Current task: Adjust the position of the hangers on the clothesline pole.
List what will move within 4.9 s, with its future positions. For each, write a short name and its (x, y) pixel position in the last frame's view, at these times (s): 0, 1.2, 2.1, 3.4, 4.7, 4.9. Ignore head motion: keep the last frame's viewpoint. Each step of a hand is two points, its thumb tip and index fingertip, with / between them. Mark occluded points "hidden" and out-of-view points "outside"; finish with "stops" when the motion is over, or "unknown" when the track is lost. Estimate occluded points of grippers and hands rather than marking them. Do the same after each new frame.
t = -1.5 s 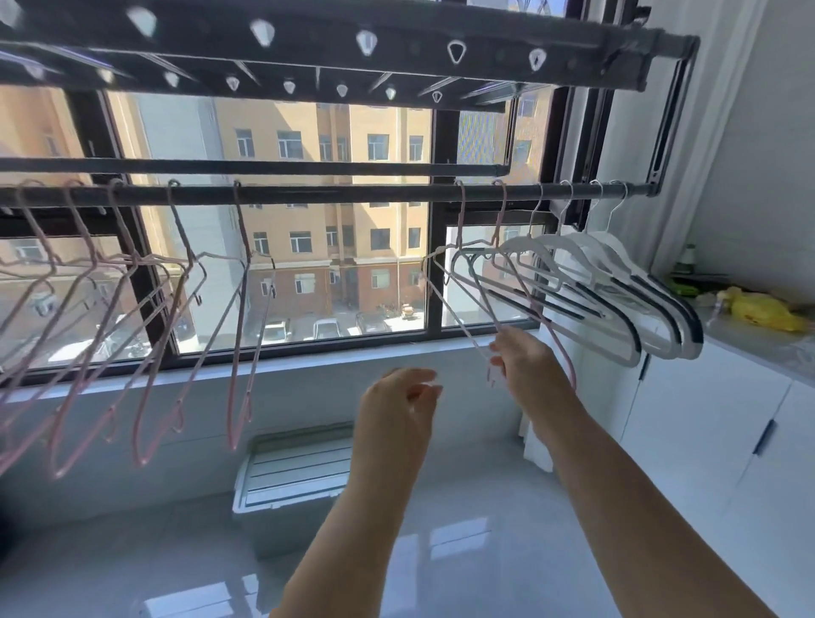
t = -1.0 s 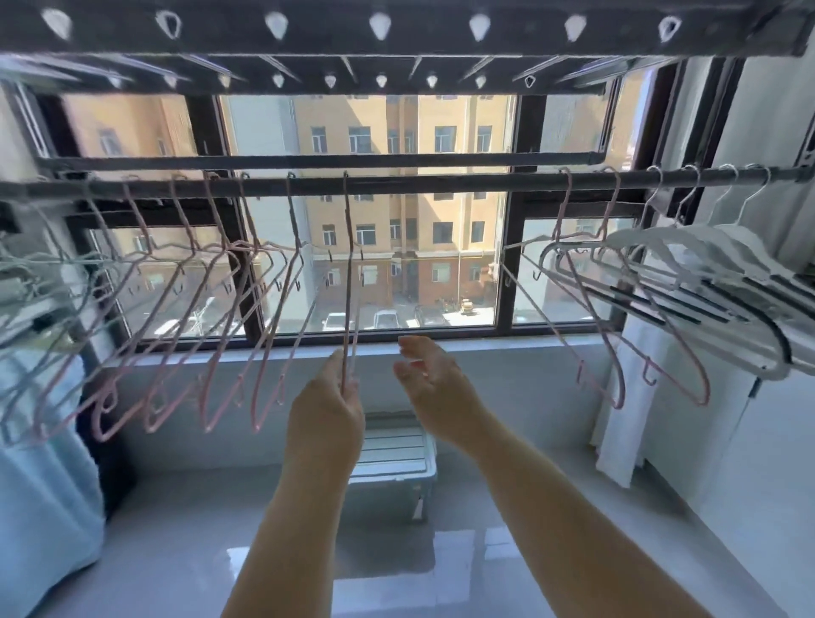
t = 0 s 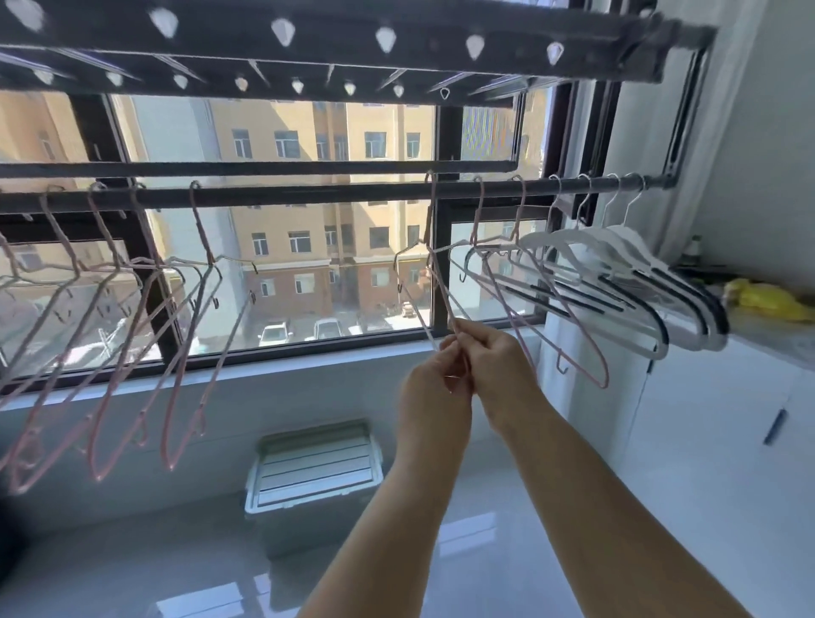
pink wire hanger: (430, 291) (444, 298) (445, 305) stops
pink wire hanger: (208, 338) (208, 338) (208, 338) (300, 285) (402, 297) (402, 300)
left hand: (464, 371)/(472, 337) (469, 388)/(485, 352) (461, 408)/(430, 369) (311, 404)/(309, 378) (429, 394)/(433, 373) (429, 396)/(427, 374)
right hand: (457, 336)/(442, 322) (470, 346)/(455, 328) (467, 331)/(470, 305) (292, 362)/(268, 357) (415, 354)/(402, 339) (412, 357)/(401, 341)

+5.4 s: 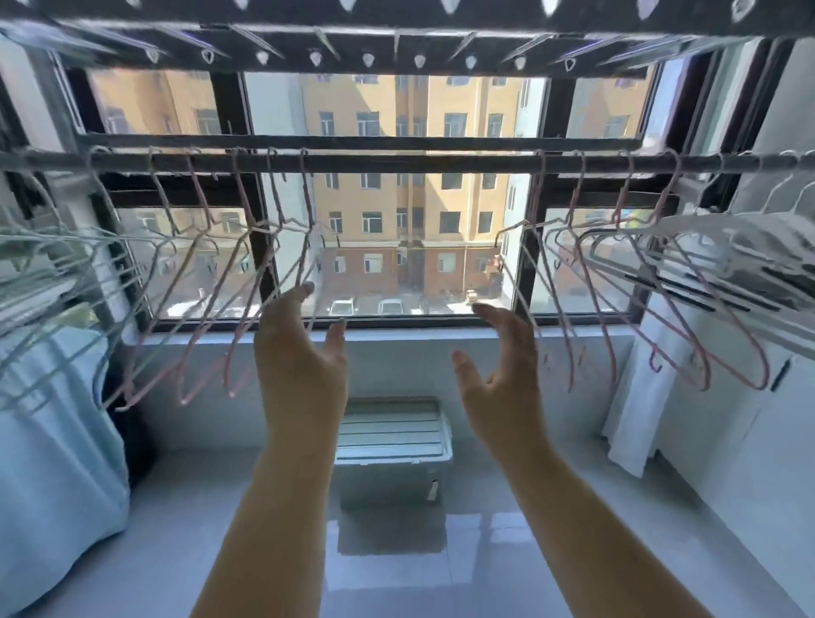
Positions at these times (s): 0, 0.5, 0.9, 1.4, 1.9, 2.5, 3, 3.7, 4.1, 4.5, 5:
pink wire hanger: (303, 280) (313, 281) (341, 269) (470, 268) (494, 274) (489, 282) stops
pink wire hanger: (259, 287) (259, 287) (259, 287) (259, 287) (259, 287) (259, 287) (253, 274) (361, 241) (427, 260) (436, 267) (431, 271)
left hand: (340, 320)/(308, 287) (311, 387)/(305, 350) (353, 374)/(337, 321) (487, 371)/(472, 300) (524, 369)/(506, 303) (413, 352)/(392, 302) (239, 360)/(239, 326) (348, 346)/(352, 308) (429, 357)/(442, 330) (437, 360)/(447, 330) (431, 377)/(428, 334)
right hand: (456, 351)/(466, 306) (301, 339)/(300, 333) (346, 343)/(333, 323) (480, 328)/(464, 308) (513, 328)/(493, 315) (481, 327)/(496, 286) (239, 333)/(246, 323) (347, 319)/(335, 312) (420, 319)/(404, 319) (429, 324)/(413, 325) (430, 329)/(429, 323)

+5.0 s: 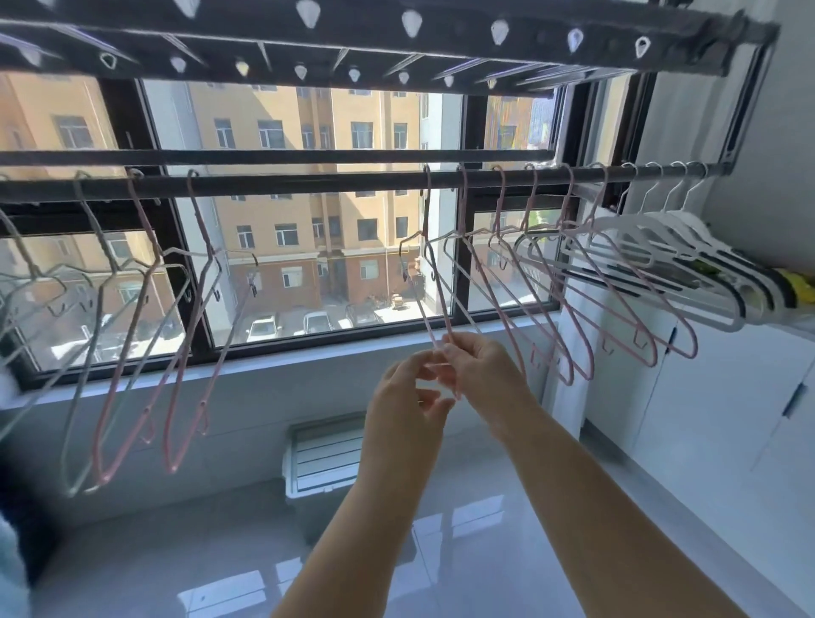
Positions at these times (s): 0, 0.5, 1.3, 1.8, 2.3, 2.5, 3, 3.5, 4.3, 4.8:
pink wire hanger: (206, 334) (206, 334) (333, 293) (376, 294) (375, 292) (375, 295) (379, 305) stops
pink wire hanger: (140, 342) (140, 342) (140, 342) (140, 342) (140, 342) (140, 324) (144, 316) (248, 285) (344, 285) (316, 291)
left hand: (451, 392)/(442, 350) (158, 455)/(125, 409) (255, 467)/(241, 424) (311, 443)/(296, 402) (226, 421)/(212, 385) (137, 411)/(120, 371) (112, 394)/(121, 363) (213, 354)/(231, 335) (317, 346)/(337, 336) (291, 353)/(302, 338)
right hand: (440, 344)/(432, 338) (210, 379)/(227, 342) (336, 341)/(324, 324) (381, 341)/(373, 328) (377, 342)/(371, 325) (369, 348)/(397, 327) (253, 522)/(259, 449) (286, 584)/(280, 516) (356, 579)/(346, 509) (326, 565)/(314, 508)

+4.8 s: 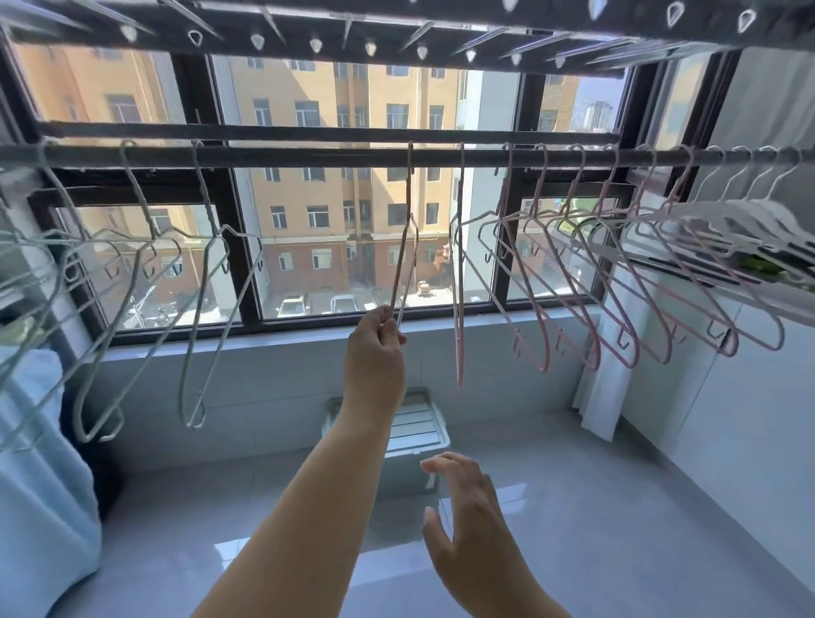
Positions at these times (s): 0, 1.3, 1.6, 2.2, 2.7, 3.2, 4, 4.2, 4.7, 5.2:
pink wire hanger: (406, 261) (404, 281) stops
gray-green wire hanger: (216, 306) (282, 271) (339, 270) (341, 280) (347, 287) stops
gray-green wire hanger: (130, 312) (130, 312) (130, 312) (130, 312) (130, 312) (176, 282) (277, 278) (274, 285) (293, 293) (293, 293)
gray-green wire hanger: (57, 316) (57, 316) (57, 316) (57, 316) (57, 316) (57, 316) (57, 316) (57, 316) (57, 316) (40, 292)
left hand: (386, 317)/(393, 304) (287, 398)/(284, 383) (329, 402)/(325, 382) (215, 389)/(200, 367) (86, 408)/(64, 376) (137, 410)/(122, 385) (242, 407)/(226, 389) (244, 418)/(225, 394) (74, 466)/(27, 433) (21, 432)/(29, 406)
right hand: (423, 507)/(408, 457) (276, 344)/(254, 330) (331, 330)/(314, 314) (334, 342)/(333, 317) (135, 359)/(167, 313) (128, 374)/(149, 334) (235, 366)/(247, 333) (241, 362)/(259, 335) (183, 430)/(195, 356) (14, 374)/(42, 346)

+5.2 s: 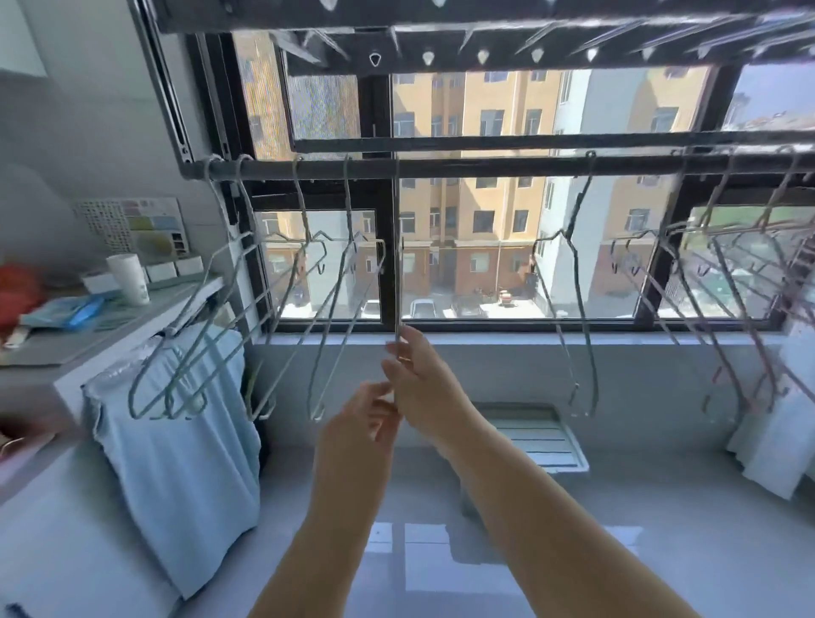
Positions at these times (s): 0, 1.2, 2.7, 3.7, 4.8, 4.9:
gray-green wire hanger: (396, 287) (505, 295) (495, 305) stops
gray-green wire hanger: (344, 306) (344, 306) (424, 292) (445, 303) stops
gray-green wire hanger: (290, 306) (290, 306) (290, 306) (290, 306) (372, 288) (377, 287)
left hand: (396, 407)/(397, 386) (528, 422)/(534, 397) (409, 412)/(410, 404) (273, 370)/(250, 339) (353, 394)/(362, 376) (361, 394)/(368, 377)
right hand: (385, 356)/(388, 334) (513, 358)/(492, 346) (403, 373)/(398, 350) (324, 369)/(331, 318) (347, 354)/(340, 338) (352, 356)/(346, 339)

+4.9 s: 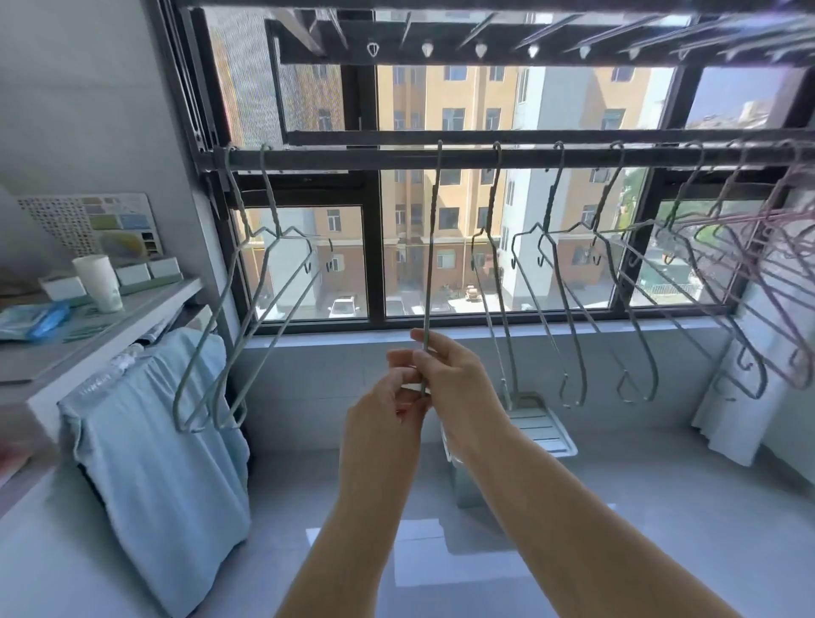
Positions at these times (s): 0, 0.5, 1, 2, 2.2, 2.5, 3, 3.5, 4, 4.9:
gray-green wire hanger: (430, 280) (432, 283) (425, 298) (425, 298) (425, 298) (425, 298) (425, 298) (425, 298) (425, 291) (371, 292)
gray-green wire hanger: (262, 303) (262, 303) (262, 303) (345, 286) (343, 287) (326, 290) (306, 284) (309, 297) stops
left hand: (425, 390)/(430, 372) (431, 406)/(441, 384) (248, 374)/(205, 342) (326, 397)/(323, 356) (326, 403)/(324, 364) (309, 407)/(304, 370) (293, 408)/(289, 371) (304, 409)/(288, 370) (420, 413)/(405, 372) (392, 416)/(393, 408)
right hand: (414, 352)/(402, 335) (414, 353)/(401, 348) (278, 356)/(288, 308) (317, 362)/(316, 331) (317, 367)/(324, 328) (297, 368)/(304, 327) (282, 370)/(283, 335) (314, 346)/(331, 298) (423, 337)/(421, 314) (372, 346)/(368, 314)

